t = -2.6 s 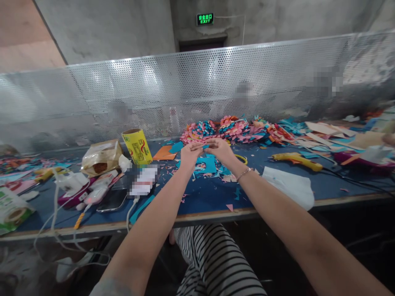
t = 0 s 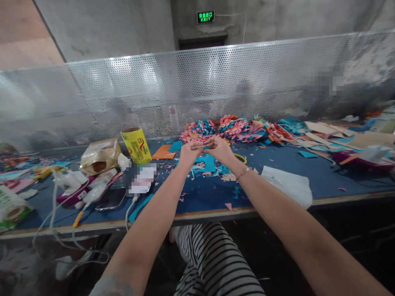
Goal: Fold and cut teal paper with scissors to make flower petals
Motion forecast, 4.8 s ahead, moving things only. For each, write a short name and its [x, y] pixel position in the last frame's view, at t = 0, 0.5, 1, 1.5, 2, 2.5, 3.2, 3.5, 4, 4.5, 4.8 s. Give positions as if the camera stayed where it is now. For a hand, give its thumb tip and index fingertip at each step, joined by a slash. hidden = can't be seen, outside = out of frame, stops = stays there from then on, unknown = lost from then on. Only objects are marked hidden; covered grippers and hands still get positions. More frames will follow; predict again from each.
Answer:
teal paper sheet: hidden hidden hidden hidden hidden hidden [197, 160] [196, 160] [196, 153] [201, 149] [202, 148]
left hand: [206, 149]/[204, 144] [206, 152]/[205, 144] [200, 150]/[196, 146] [192, 154]/[194, 151] [194, 159]/[199, 156] [195, 160]/[202, 156] [193, 162]/[192, 161] [196, 165]/[192, 160] [193, 149]/[192, 151] [199, 143]/[196, 147] [202, 147]/[196, 148]
right hand: [203, 151]/[207, 144] [204, 150]/[210, 145] [203, 151]/[205, 145] [213, 149]/[213, 144] [221, 149]/[219, 143] [218, 150]/[215, 146] [216, 153]/[210, 154] [216, 153]/[210, 154] [215, 153]/[209, 153] [207, 148]/[209, 149] [215, 138]/[215, 140]

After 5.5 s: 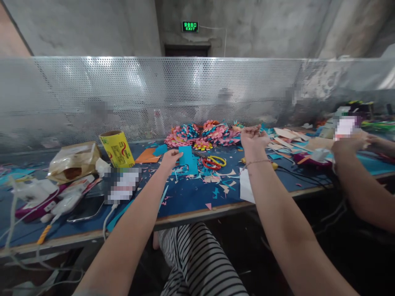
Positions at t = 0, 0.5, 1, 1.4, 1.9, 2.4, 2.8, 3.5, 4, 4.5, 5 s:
right hand: [261, 129]/[261, 127] [240, 134]/[240, 132] [284, 117]/[269, 120] [238, 168]/[231, 166] [220, 157]/[212, 154] [203, 141]/[202, 143] [191, 151]/[194, 152] [187, 153]/[189, 151] [189, 153]/[191, 149] [208, 165]/[211, 162] [205, 154]/[211, 156]

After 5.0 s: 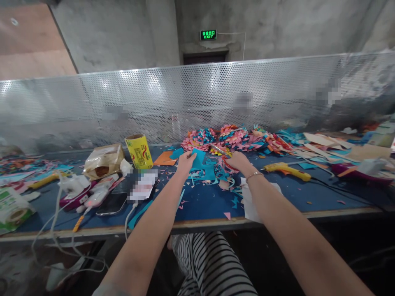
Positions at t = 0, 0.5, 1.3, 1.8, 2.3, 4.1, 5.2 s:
scissors with yellow and red handles: [225, 162] [219, 159] [217, 159] [217, 159] [218, 159] [229, 167] [237, 165]
right hand: [223, 158]/[229, 161] [214, 163]/[216, 162] [213, 162]/[218, 165] [215, 162]/[213, 164] [214, 162]/[218, 165] [230, 164]/[233, 160] [206, 157]/[203, 153]

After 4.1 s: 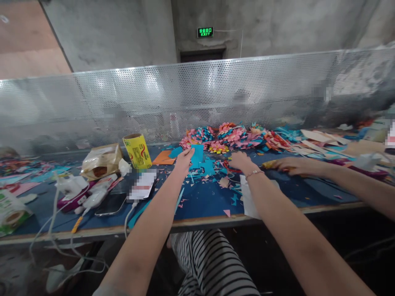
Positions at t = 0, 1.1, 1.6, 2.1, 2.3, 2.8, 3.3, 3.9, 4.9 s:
teal paper sheet: [197, 153] [202, 155] [198, 157] [197, 154] [199, 154] [199, 153] [203, 153] [205, 153] [204, 157]
scissors with yellow and red handles: [228, 164] [236, 162] stops
left hand: [196, 148]/[194, 149] [202, 153]/[198, 155] [198, 151]/[197, 155] unknown
right hand: [229, 162]/[232, 158] [204, 155]/[202, 151] [203, 158]/[197, 147] [201, 159]/[197, 149] [201, 157]/[197, 147] [203, 151]/[198, 146] [202, 154]/[207, 157] [201, 155]/[207, 157] [204, 152]/[207, 155]

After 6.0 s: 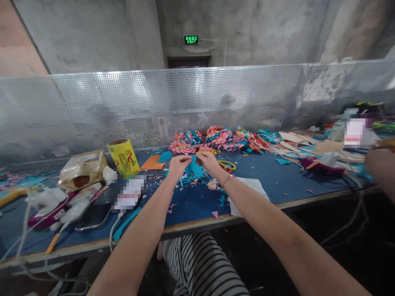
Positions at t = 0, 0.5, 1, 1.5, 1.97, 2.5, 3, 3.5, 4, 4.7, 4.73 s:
right hand: [195, 153]/[197, 159] [192, 158]/[196, 162] [189, 165]/[195, 166] [188, 165]/[195, 166] [190, 161]/[198, 162] [191, 158]/[199, 161] [196, 153]/[201, 158] [194, 154]/[200, 159] [197, 152]/[199, 156] [196, 154]/[200, 157] [195, 155]/[199, 157]

